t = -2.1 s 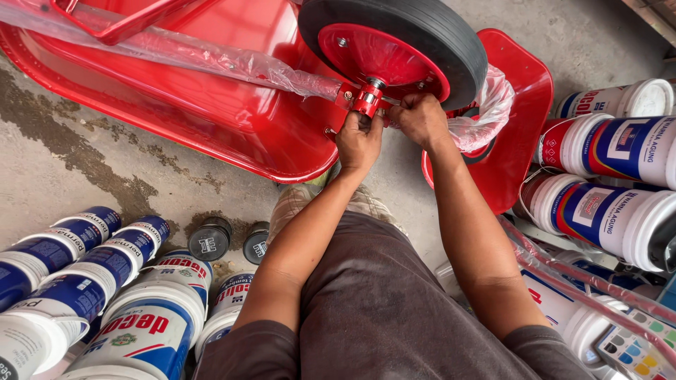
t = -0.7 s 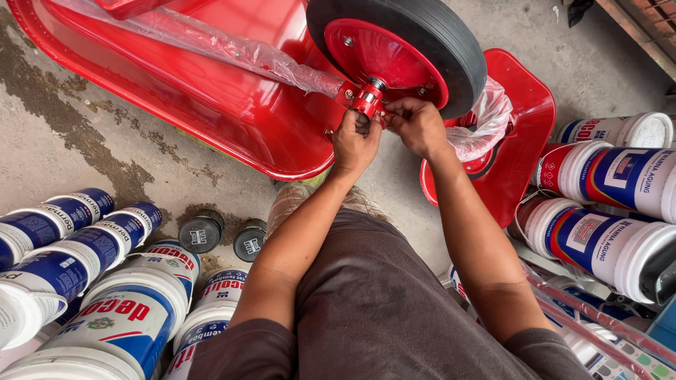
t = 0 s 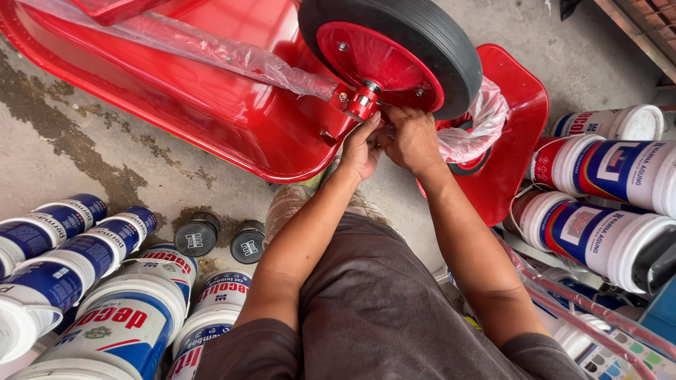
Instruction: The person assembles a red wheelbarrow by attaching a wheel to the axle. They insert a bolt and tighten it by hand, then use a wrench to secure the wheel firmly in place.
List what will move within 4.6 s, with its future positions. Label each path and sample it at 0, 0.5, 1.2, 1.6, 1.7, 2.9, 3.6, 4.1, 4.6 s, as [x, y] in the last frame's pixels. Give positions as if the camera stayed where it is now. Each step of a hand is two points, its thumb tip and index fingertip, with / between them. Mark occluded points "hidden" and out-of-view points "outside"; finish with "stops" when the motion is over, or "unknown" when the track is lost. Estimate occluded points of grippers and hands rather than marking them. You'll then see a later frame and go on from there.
left hand: [378, 114]/[378, 123] [388, 114]/[381, 119] [381, 126]/[375, 126] [380, 145]/[377, 150] [381, 141]/[379, 146] [382, 122]/[376, 115] [381, 122]/[369, 124] [384, 124]/[371, 121] [386, 126]/[372, 119]
right hand: [376, 136]/[382, 112] [388, 139]/[392, 116] [377, 120]/[376, 114] [405, 135]/[402, 123] [400, 132]/[394, 126] [380, 120]/[373, 107] stops

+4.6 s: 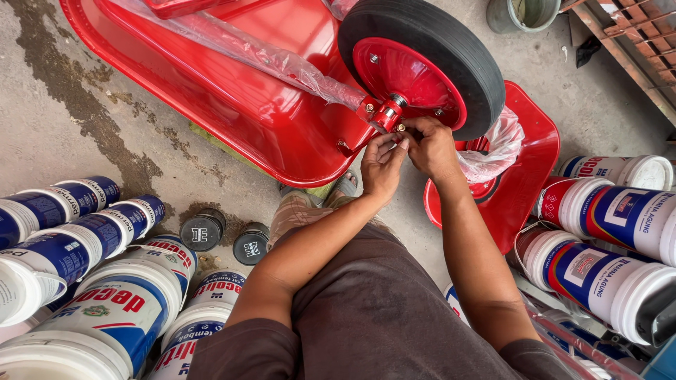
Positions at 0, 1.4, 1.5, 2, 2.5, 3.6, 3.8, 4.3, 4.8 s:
left hand: [408, 139]/[395, 132] [407, 149]/[394, 127] [407, 150]/[396, 127] [407, 149]/[394, 126] [404, 150]/[391, 127] [403, 152]/[393, 127] [406, 151]/[395, 125] [404, 153]/[392, 125] [405, 157]/[393, 123]

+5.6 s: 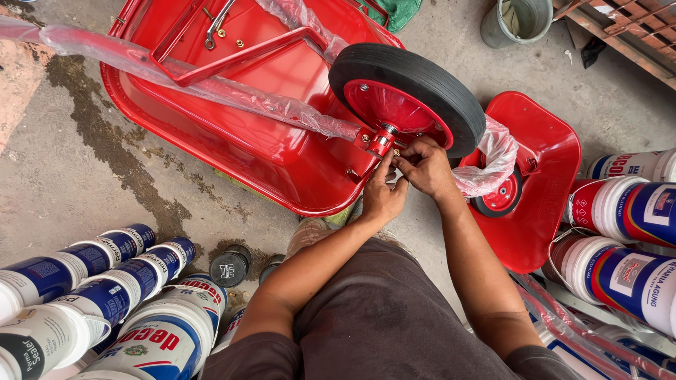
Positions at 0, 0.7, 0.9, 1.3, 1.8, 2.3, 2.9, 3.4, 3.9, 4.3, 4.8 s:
right hand: [396, 160]/[401, 154] [400, 160]/[409, 167] [401, 161]/[407, 166] [395, 160]/[403, 151] [393, 161]/[401, 154] [396, 159]/[398, 149] [391, 161]/[405, 166] [393, 159]/[404, 159] [395, 157]/[395, 143] [396, 155]/[401, 149] [391, 156]/[393, 148]

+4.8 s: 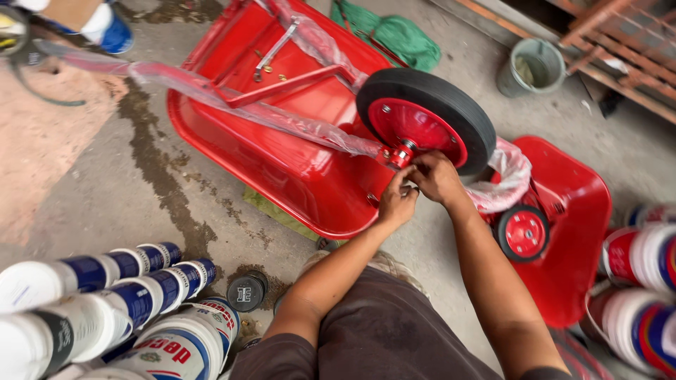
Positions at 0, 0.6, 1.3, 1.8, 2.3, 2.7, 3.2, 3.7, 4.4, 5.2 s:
left hand: [415, 189]/[413, 164] [410, 162]/[411, 166] [408, 151]/[410, 162] [401, 146]/[410, 157] [406, 142]/[417, 151] [404, 140]/[417, 156] [400, 143]/[410, 158] [398, 142]/[410, 151] [412, 146]/[421, 151] [409, 159]/[410, 161]

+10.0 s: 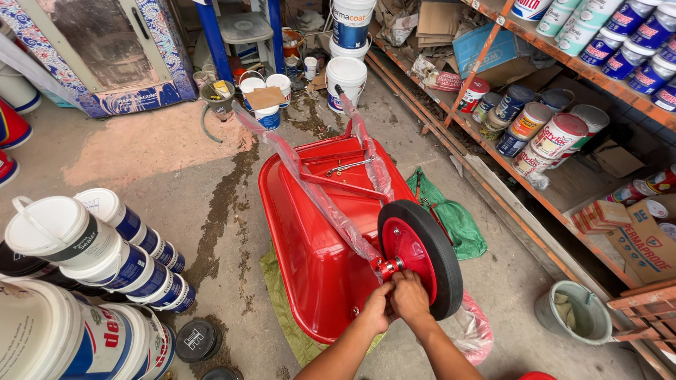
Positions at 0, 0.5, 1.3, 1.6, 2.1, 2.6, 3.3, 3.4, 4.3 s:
left hand: [394, 283]/[396, 288] [394, 286]/[395, 291] [393, 283]/[395, 290] [394, 285]/[393, 294] [390, 291]/[394, 290] [379, 288]/[379, 289] [390, 282]/[388, 280] [387, 280]/[380, 281] [332, 189]/[330, 190]
right hand: [396, 286]/[395, 280] [396, 282]/[400, 279] [395, 283]/[398, 283] [396, 287]/[397, 284] [395, 291]/[395, 292] [389, 287]/[392, 294] [400, 284]/[401, 286] [399, 282]/[397, 284] [339, 194]/[342, 187]

